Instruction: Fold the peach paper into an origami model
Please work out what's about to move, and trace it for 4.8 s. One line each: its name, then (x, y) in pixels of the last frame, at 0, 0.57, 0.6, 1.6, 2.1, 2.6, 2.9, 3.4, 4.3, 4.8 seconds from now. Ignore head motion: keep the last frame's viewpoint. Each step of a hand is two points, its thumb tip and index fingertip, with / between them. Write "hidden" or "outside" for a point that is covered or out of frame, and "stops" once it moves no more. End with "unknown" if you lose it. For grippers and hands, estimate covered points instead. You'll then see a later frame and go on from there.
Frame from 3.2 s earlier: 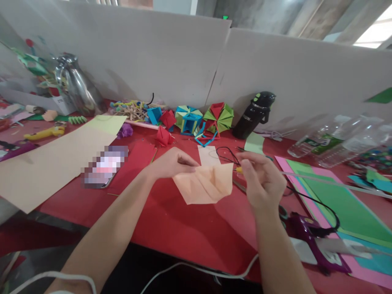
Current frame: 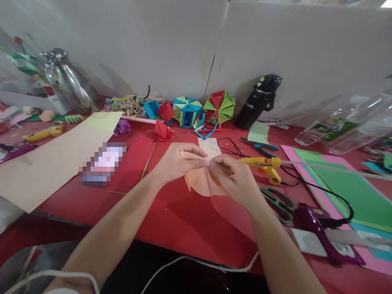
left hand: (212, 165)/(207, 158) (213, 167)/(209, 161) (212, 166)/(209, 160) (208, 168)/(211, 160) (208, 170)/(210, 161) (208, 169)/(211, 161) (207, 168)/(211, 162) (205, 170)/(209, 166) stops

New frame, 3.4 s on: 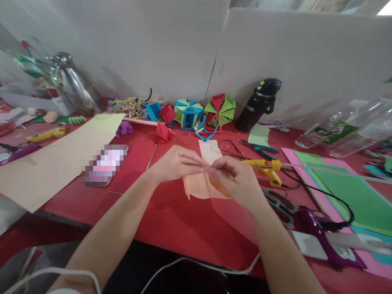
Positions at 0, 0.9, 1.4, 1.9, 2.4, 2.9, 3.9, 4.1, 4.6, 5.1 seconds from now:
folded peach paper: (202, 181) (202, 182) (202, 183) (202, 183) (202, 183) (201, 183) (201, 183) (201, 183) (203, 162) (211, 153)
left hand: (205, 172)/(210, 167) (204, 171)/(207, 168) (206, 171)/(206, 167) (206, 170)/(206, 163) (206, 170)/(206, 163) (206, 169)/(205, 164) (205, 168)/(204, 164) (204, 169)/(204, 164) (192, 149)/(191, 144) (192, 143)/(190, 140)
right hand: (209, 169)/(212, 173) (208, 171)/(210, 174) (208, 170)/(210, 174) (208, 171)/(210, 175) (207, 169)/(210, 174) (206, 169)/(209, 175) (207, 169)/(208, 174) (206, 169)/(208, 174) (211, 166)/(217, 152) (216, 160)/(223, 145)

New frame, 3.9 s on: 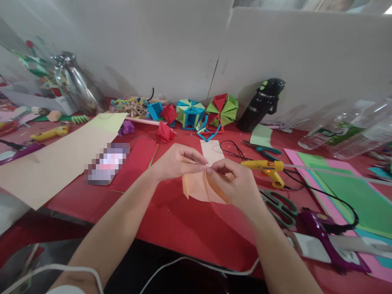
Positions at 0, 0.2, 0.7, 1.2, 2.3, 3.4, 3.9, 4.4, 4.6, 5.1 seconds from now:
folded peach paper: (203, 183) (202, 183) (205, 162) (213, 153) (216, 158) (217, 155) (213, 158) (207, 159) stops
left hand: (207, 169)/(206, 164) (206, 169)/(206, 165) (194, 149)/(193, 144) (194, 143)/(192, 140) (208, 160)/(207, 157) (208, 160)/(206, 157) (204, 162)/(201, 161) (199, 160)/(196, 159) (199, 160)/(196, 158) (199, 159)/(196, 156)
right hand: (208, 169)/(210, 175) (208, 170)/(209, 174) (213, 166)/(219, 153) (218, 160)/(225, 145) (224, 157)/(232, 147) (236, 151)/(242, 147) (229, 158)/(228, 151) (226, 160)/(225, 151) (227, 159)/(226, 150) (224, 165)/(222, 160)

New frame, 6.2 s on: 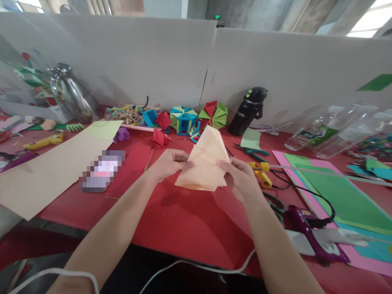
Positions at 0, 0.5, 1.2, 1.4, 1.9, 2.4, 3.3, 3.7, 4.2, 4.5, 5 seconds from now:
folded peach paper: (205, 162) (205, 153) (201, 159) (200, 168) (197, 170) (189, 175) (196, 150) (197, 149) (197, 151) (197, 152) (202, 153)
left hand: (196, 165)/(194, 164) (192, 156)/(191, 155) (183, 151)/(193, 150) (188, 151)/(193, 151) (190, 156)/(182, 142) (188, 160)/(185, 143) (186, 148)/(182, 139) (186, 148)/(182, 139) (188, 149)/(184, 139) (189, 148)/(184, 139) (194, 153)/(191, 145)
right hand: (218, 161)/(223, 168) (213, 167)/(217, 152) (203, 175)/(201, 159) (195, 194)/(195, 160) (211, 179)/(190, 165) (207, 181)/(184, 172) (212, 160)/(210, 166) (209, 162)/(208, 163) (212, 160)/(211, 165) (216, 156)/(215, 164) (208, 162)/(218, 160)

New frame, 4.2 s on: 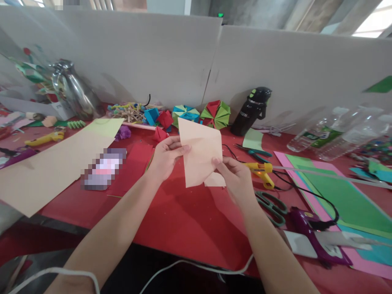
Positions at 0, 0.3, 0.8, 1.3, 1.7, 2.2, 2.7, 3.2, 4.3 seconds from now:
folded peach paper: (200, 151) (200, 152) (205, 153) (198, 147) (207, 156) (208, 157) (210, 161) stops
left hand: (191, 149)/(187, 139) (192, 148)/(188, 139) (198, 153)/(195, 144) (193, 151)/(189, 143) (201, 161)/(198, 152) (202, 165)/(203, 156) (209, 168)/(211, 161) (209, 171)/(214, 168) (210, 167)/(214, 163)
right hand: (215, 160)/(214, 165) (220, 157)/(218, 164) (211, 162)/(221, 161) (216, 160)/(220, 153) (213, 161)/(223, 147) (207, 165)/(213, 163) (210, 164)/(212, 163) (209, 165)/(212, 165) (209, 165)/(209, 165)

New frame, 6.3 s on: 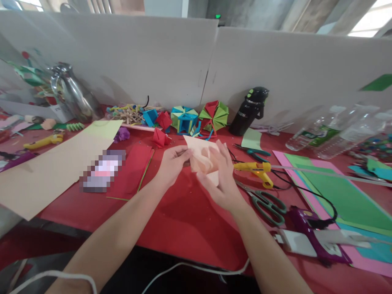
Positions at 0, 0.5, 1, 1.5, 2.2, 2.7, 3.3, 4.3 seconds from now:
folded peach paper: (202, 154) (204, 150) (201, 148) (200, 149) (203, 151) (200, 147) (199, 145) (201, 186)
left hand: (195, 150)/(196, 150) (192, 146)/(193, 145) (190, 146)/(191, 144) (190, 145)/(190, 144) (191, 147)/(192, 144) (189, 144)/(190, 140) (187, 143)/(188, 140) (194, 157)/(192, 164)
right hand: (202, 173)/(210, 148) (211, 162)/(207, 161) (211, 163)/(206, 163) (216, 159)/(216, 159) (209, 166)/(208, 160) (204, 167)/(203, 169) (216, 158)/(214, 163) (215, 168)/(221, 178)

